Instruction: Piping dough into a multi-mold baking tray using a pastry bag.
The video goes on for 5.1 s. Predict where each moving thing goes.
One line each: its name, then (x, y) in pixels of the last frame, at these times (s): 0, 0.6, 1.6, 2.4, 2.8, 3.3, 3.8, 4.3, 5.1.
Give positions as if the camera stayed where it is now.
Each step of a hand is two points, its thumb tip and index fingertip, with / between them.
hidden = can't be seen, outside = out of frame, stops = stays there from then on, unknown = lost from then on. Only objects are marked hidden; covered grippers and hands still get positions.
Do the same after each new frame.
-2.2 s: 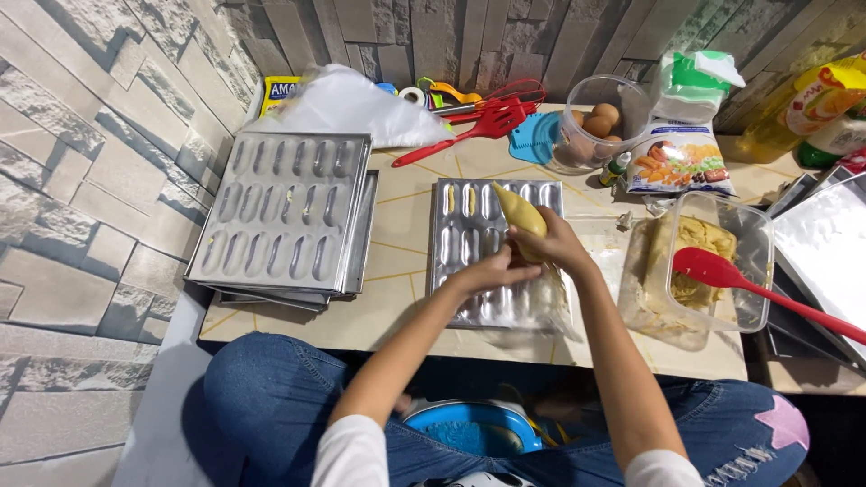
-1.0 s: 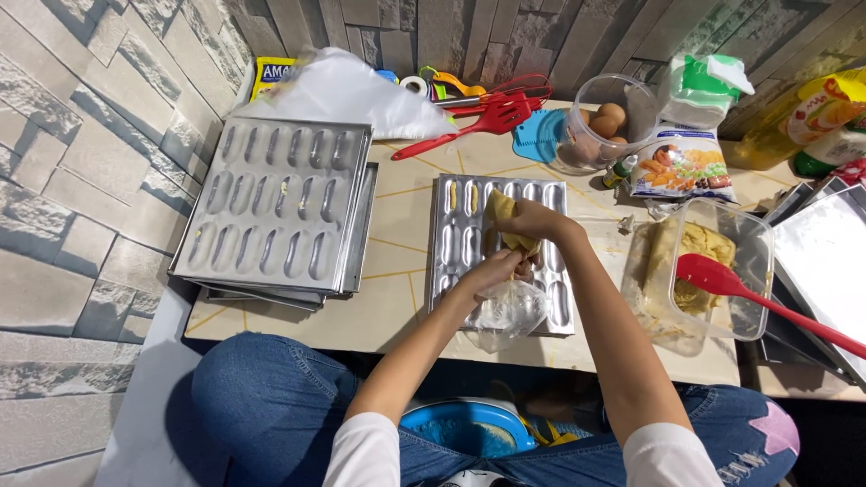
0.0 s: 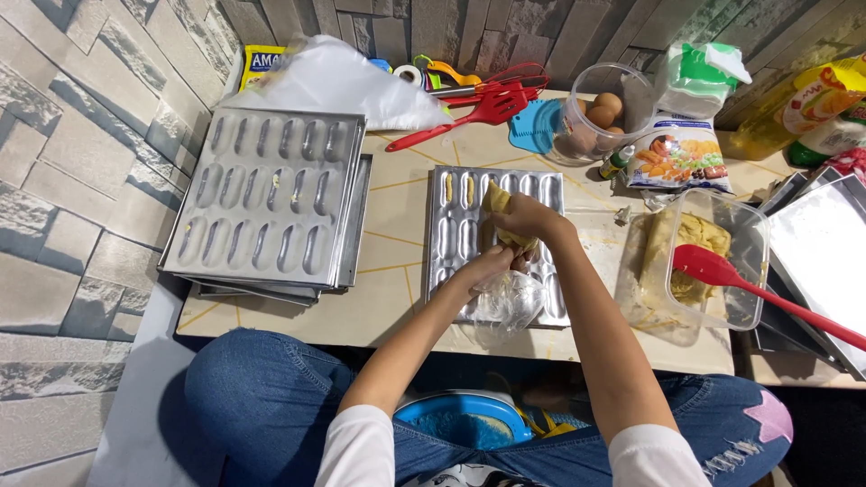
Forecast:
left hand: (523, 247)/(508, 261) (519, 245)/(522, 257) (521, 248)/(520, 259) (528, 253)/(526, 266) stops

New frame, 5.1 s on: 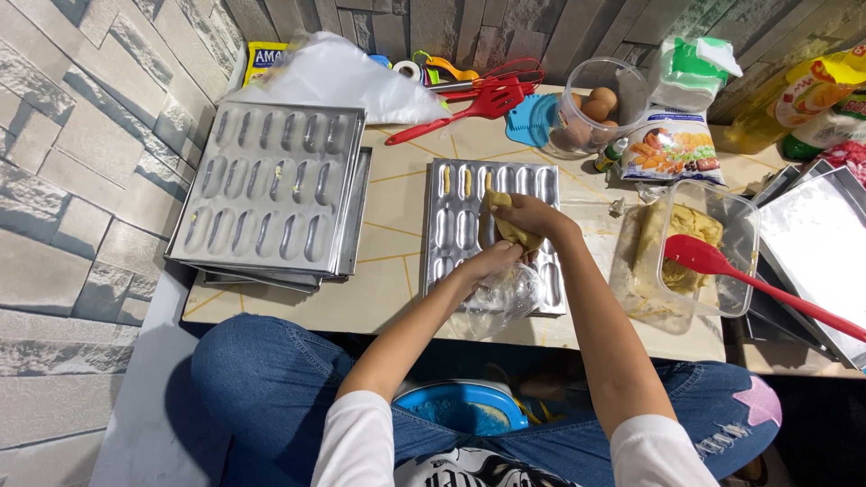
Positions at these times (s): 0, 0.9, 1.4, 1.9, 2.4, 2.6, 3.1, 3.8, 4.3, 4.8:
left hand: (532, 244)/(530, 261) (531, 248)/(527, 267) (534, 249)/(527, 267) (533, 249)/(526, 267) (536, 246)/(532, 265) (535, 244)/(532, 265) (507, 239)/(497, 249) (480, 244)/(484, 223) stops
right hand: (490, 213)/(502, 208) (492, 216)/(501, 207) (492, 216)/(499, 208) (491, 218)/(497, 212) (491, 218)/(497, 212) (493, 217)/(498, 211) (492, 201)/(504, 208) (491, 195)/(506, 203) (488, 198)/(503, 205) (497, 198)/(509, 204)

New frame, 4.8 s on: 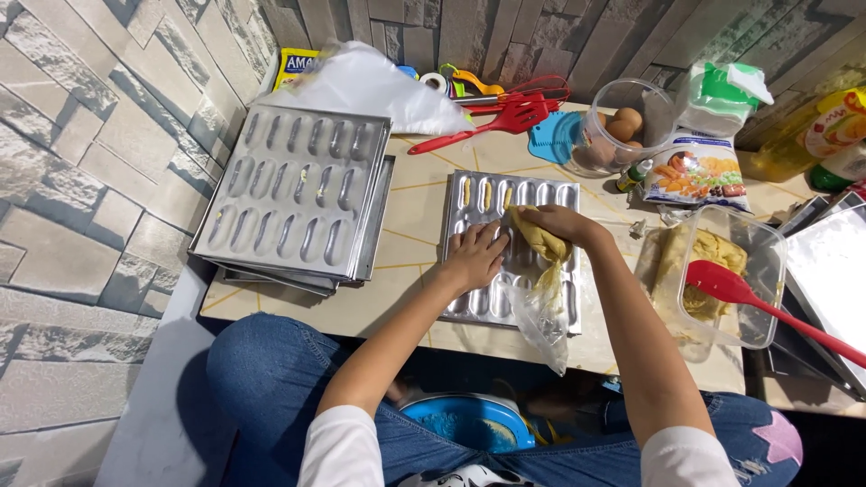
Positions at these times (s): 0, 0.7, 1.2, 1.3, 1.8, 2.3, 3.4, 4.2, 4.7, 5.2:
dough-filled pastry bag: (541, 239) (610, 267) (615, 248) stops
solid red silicone spatula: (772, 308) (772, 308) (772, 308) (772, 308) (776, 308) hidden (534, 220) (524, 223) (528, 233) (534, 232)
left hand: (499, 259)/(504, 239) (459, 227)/(443, 197) (454, 213)/(432, 190) (445, 187)/(432, 173) (452, 185)/(458, 180) (458, 176)/(458, 175) (446, 169)/(449, 164) stops
right hand: (520, 214)/(530, 220) (601, 243)/(602, 242) (598, 227)/(615, 235) (600, 229)/(617, 229) (770, 321)/(799, 293) unknown

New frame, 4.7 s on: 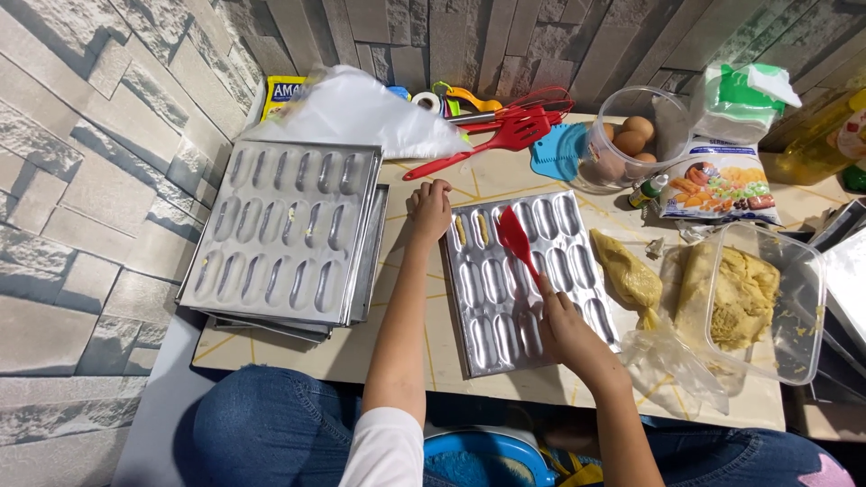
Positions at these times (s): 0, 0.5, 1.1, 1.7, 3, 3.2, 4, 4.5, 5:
solid red silicone spatula: (534, 273) (540, 272) (538, 260) (516, 269) (547, 281) (547, 276) (508, 265) (506, 265) (503, 269)
left hand: (445, 198)/(448, 193) (446, 198)/(449, 194) (446, 198)/(449, 193) (446, 198)/(449, 194) (446, 198)/(449, 195) (446, 197)/(449, 195) (444, 196)/(446, 192) (435, 193)/(434, 183) (436, 195)/(435, 183)
right hand: (548, 321)/(542, 274) (551, 323)/(547, 273) (546, 305)/(544, 261) (539, 323)/(522, 285) (569, 309)/(558, 290) (570, 306)/(560, 285) (533, 296)/(519, 267) (525, 289)/(513, 269) (523, 297)/(513, 271)

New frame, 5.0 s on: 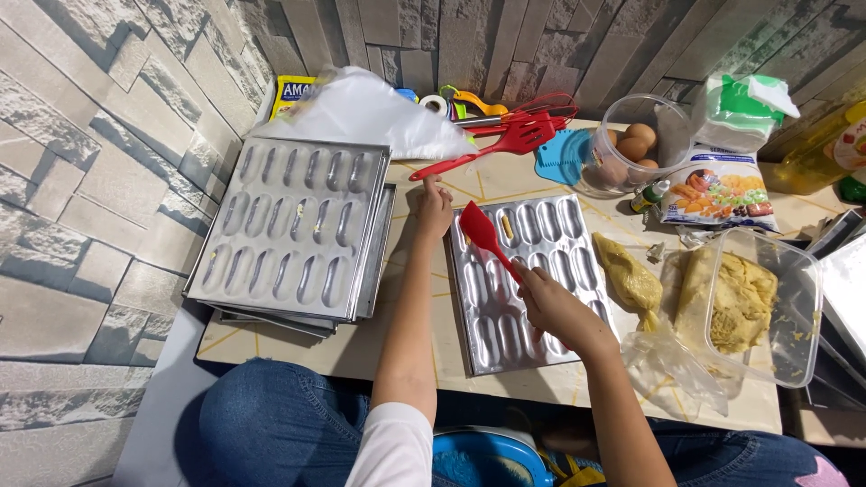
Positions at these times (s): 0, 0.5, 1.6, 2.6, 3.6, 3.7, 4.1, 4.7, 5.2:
dough-filled pastry bag: (629, 279) (629, 279) (629, 279) (629, 279) (622, 271) (620, 273) (621, 267) (646, 290) (521, 283)
solid red silicone spatula: (509, 265) (510, 263) (512, 273) (715, 314) (758, 337) stops
left hand: (442, 194)/(441, 182) (444, 194)/(443, 182) (443, 193)/(444, 184) (452, 197)/(449, 187) (476, 241)/(458, 217) (479, 252)/(455, 218) (483, 273)/(453, 225) (478, 276)/(456, 238) (540, 313)/(535, 265)
right hand: (529, 292)/(519, 267) (530, 291)/(522, 268) (526, 315)/(522, 282) (721, 369)/(722, 322) (628, 303)/(629, 250) (618, 302)/(627, 249) (655, 306)/(635, 286) (645, 315)/(655, 289) (527, 352)/(550, 288)

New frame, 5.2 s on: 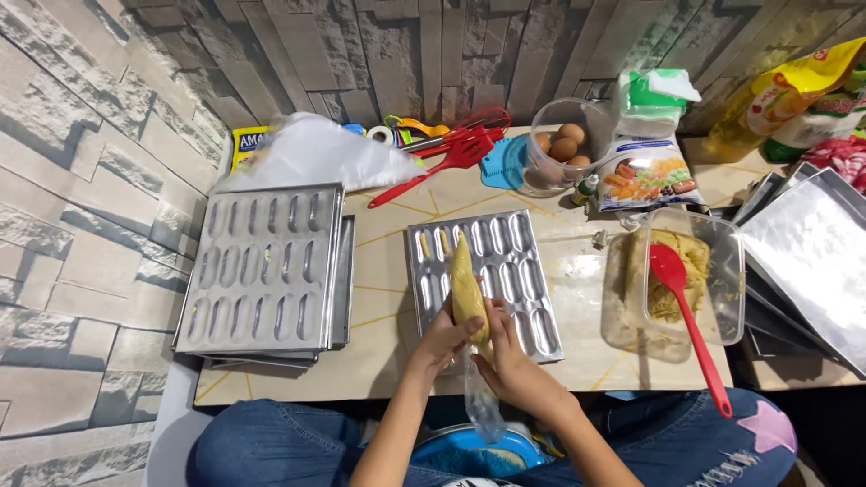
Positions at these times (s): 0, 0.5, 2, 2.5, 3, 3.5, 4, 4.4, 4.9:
dough-filled pastry bag: (467, 298) (494, 290) (494, 308) (494, 305) (510, 326) (500, 282) (506, 271) stops
left hand: (485, 323)/(481, 278) (523, 320)/(501, 270) (493, 313)/(517, 304) (521, 333)/(513, 320) (524, 358)/(523, 358) (514, 296)/(504, 332) (521, 306)/(519, 325) (527, 305)/(510, 319) (527, 303)/(511, 323)
right hand: (481, 359)/(491, 299) (504, 328)/(506, 325) (494, 349)/(500, 362) (498, 359)/(493, 356) (497, 310)/(490, 293) (478, 275)/(482, 269) (481, 272)/(497, 266) (483, 266)/(506, 267) (487, 265)/(509, 265)

